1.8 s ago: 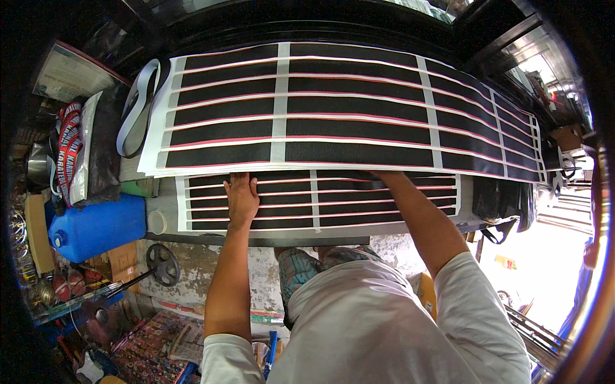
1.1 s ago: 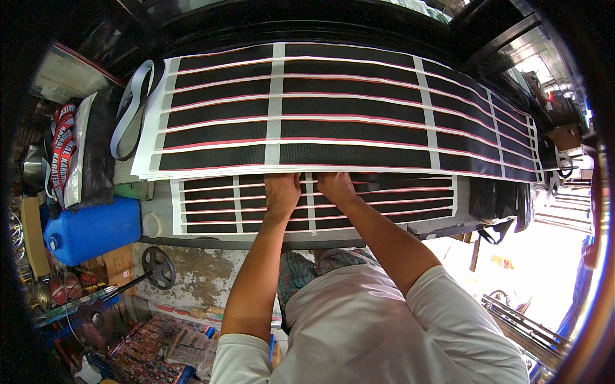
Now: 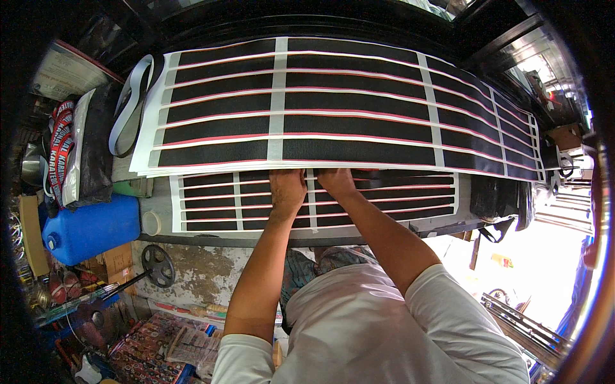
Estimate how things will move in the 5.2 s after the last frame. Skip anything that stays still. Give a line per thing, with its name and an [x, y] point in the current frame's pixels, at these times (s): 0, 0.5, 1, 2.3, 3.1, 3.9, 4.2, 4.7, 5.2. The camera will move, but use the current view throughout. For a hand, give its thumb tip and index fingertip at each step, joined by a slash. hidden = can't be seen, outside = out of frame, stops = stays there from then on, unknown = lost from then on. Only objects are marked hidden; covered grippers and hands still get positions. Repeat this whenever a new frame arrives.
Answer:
loose black lanyard strap: [365, 180] [366, 181] [367, 183] [370, 179] [368, 179] [367, 179] [367, 180] [379, 180] [366, 181]
left hand: [301, 170]/[299, 161] [301, 170]/[301, 162] [305, 180]/[307, 168] [316, 162]/[319, 139] [305, 178]/[305, 166] [307, 177]/[305, 170] [310, 177]/[307, 170] [264, 201]/[256, 187] [258, 273]/[257, 267]
right hand: [322, 170]/[322, 161] [320, 185]/[317, 170] [322, 185]/[318, 171] [324, 185]/[321, 168] [323, 186]/[319, 162] [321, 184]/[318, 164] [322, 188]/[320, 167] [396, 178]/[394, 172] [366, 247]/[363, 245]

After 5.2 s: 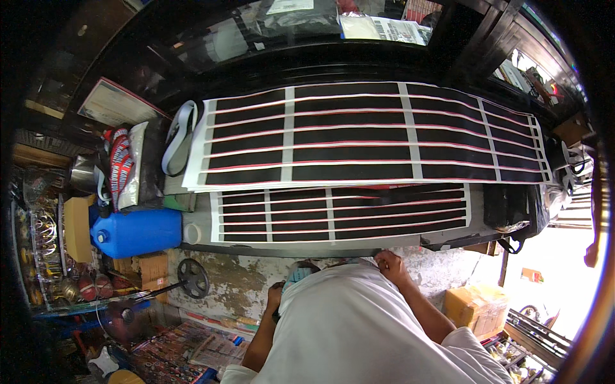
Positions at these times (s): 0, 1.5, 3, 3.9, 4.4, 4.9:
left hand: [287, 286]/[286, 282] [283, 266]/[284, 258] [313, 238]/[314, 246] [313, 241]/[312, 248] [303, 251]/[302, 252] [270, 245]/[265, 231]
right hand: [383, 261]/[380, 259] [344, 242]/[350, 239] [330, 246]/[329, 250] [333, 244]/[331, 247] [338, 255]/[340, 255] [335, 245]/[336, 236]

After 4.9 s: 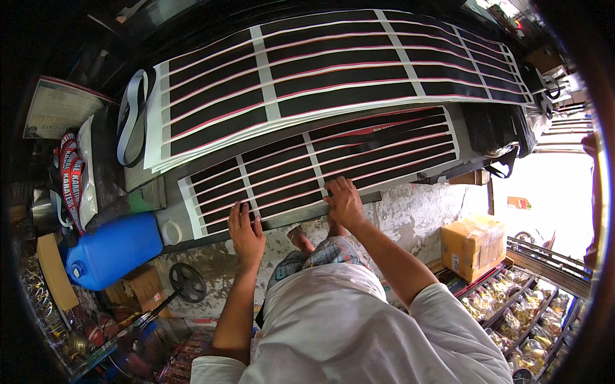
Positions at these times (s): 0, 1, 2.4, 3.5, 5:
roll of masking tape: [171, 232] [171, 232] [193, 230] [430, 194] [333, 220]
left hand: [258, 217]/[249, 204] [299, 208]/[285, 188] [209, 237]/[206, 229] [310, 203]/[307, 195] [319, 200]/[318, 193]
right hand: [329, 199]/[328, 189] [306, 200]/[304, 174] [339, 249]/[343, 234] [416, 189]/[408, 177] [338, 213]/[329, 187]

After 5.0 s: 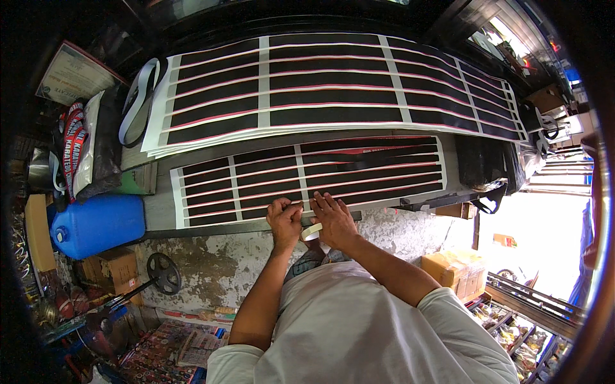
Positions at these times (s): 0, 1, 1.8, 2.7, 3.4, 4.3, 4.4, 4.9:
roll of masking tape: [311, 231] [321, 236] [315, 236] [316, 237] [317, 239] [322, 240] stops

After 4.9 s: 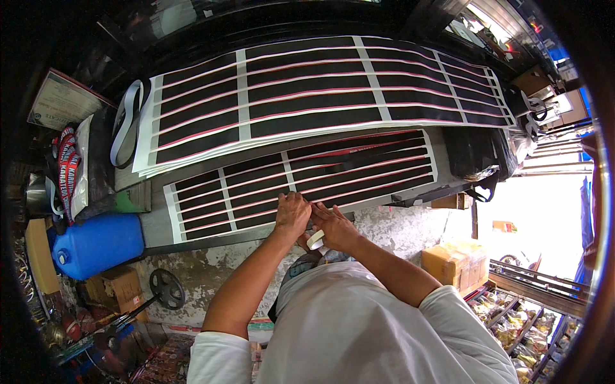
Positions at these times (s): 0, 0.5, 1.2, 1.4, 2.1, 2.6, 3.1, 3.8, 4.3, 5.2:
roll of masking tape: [316, 239] [316, 239] [374, 232] [402, 213] [427, 195] [425, 200] [424, 203] stops
left hand: [301, 218]/[300, 205] [302, 215]/[302, 204] [272, 230]/[259, 215] [290, 235]/[276, 217] [298, 228]/[283, 220] [320, 227]/[302, 216] [351, 222]/[336, 208] [386, 214]/[378, 198] [384, 214]/[375, 198] [371, 216]/[363, 199]
right hand: [319, 233]/[310, 212] [320, 234]/[309, 211] [381, 220]/[375, 210] [410, 205]/[409, 193] [435, 186]/[431, 180] [431, 192]/[428, 182] [430, 196]/[427, 184] [426, 203]/[421, 188] stops

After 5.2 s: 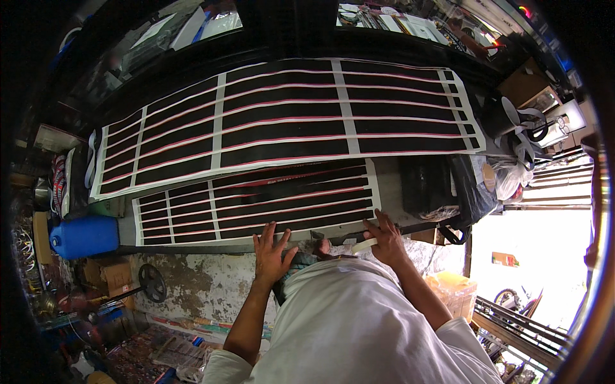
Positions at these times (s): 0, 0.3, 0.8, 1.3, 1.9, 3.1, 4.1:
loose black lanyard strap: [258, 194] [258, 194] [258, 194] [258, 194] [267, 185] [269, 180] [279, 184]
left hand: [295, 249]/[289, 231] [261, 226]/[247, 213] [255, 204]/[242, 196] [261, 205]/[250, 194] [270, 195]/[258, 185] [318, 190]/[308, 173] [342, 183]/[337, 168]

